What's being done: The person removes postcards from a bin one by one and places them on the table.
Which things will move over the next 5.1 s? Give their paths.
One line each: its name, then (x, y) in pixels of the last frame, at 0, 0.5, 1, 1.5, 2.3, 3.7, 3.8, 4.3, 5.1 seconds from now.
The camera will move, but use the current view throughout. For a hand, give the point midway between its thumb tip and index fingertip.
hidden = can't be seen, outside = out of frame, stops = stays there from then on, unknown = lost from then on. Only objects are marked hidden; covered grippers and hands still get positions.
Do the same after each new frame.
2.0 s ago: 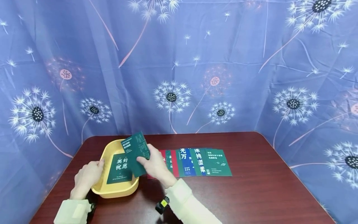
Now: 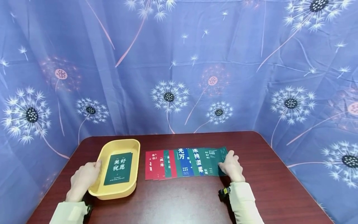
green postcard with four large characters 美好祝愿: (119, 169) (119, 169) (119, 169) (119, 169) (119, 168) (123, 150) (129, 147) (172, 141) (221, 150)
right hand: (227, 159) (227, 160) (193, 151) (141, 158) (119, 166) (131, 148) (137, 144) (178, 139) (225, 147)

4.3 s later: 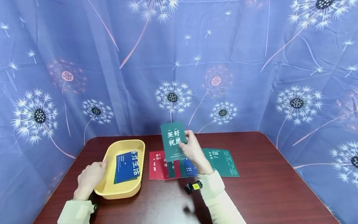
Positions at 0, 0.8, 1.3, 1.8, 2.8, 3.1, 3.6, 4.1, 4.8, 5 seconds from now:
green postcard with four large characters 美好祝愿: (175, 141) (224, 151) (230, 160) (229, 162) (229, 164) (230, 164) stops
right hand: (181, 139) (229, 147) (235, 157) (235, 158) (237, 158) (234, 158) (218, 149) (175, 153) (123, 166) (117, 168)

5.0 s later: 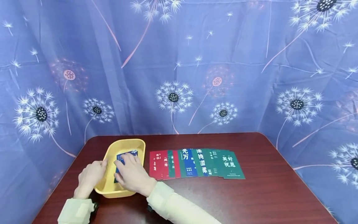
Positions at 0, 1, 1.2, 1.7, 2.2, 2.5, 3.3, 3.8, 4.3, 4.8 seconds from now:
blue postcard with white characters: (126, 163) (126, 165) (126, 164) (126, 165) (122, 167) (118, 167) (154, 144) (205, 148) (232, 159) (233, 163)
right hand: (118, 168) (123, 172) (124, 171) (125, 169) (123, 165) (123, 161) (162, 140) (211, 145) (240, 156) (243, 160)

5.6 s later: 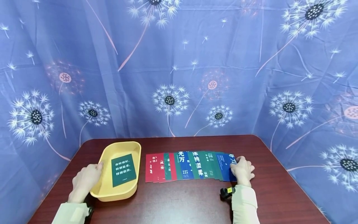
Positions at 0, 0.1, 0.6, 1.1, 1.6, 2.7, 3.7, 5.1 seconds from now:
green postcard with three lines of white text: (124, 170) (124, 170) (124, 170) (124, 170) (124, 170) (119, 169) (116, 164) hidden
right hand: (237, 163) (237, 161) (213, 145) (174, 145) (133, 150) (125, 154) (126, 157) unknown

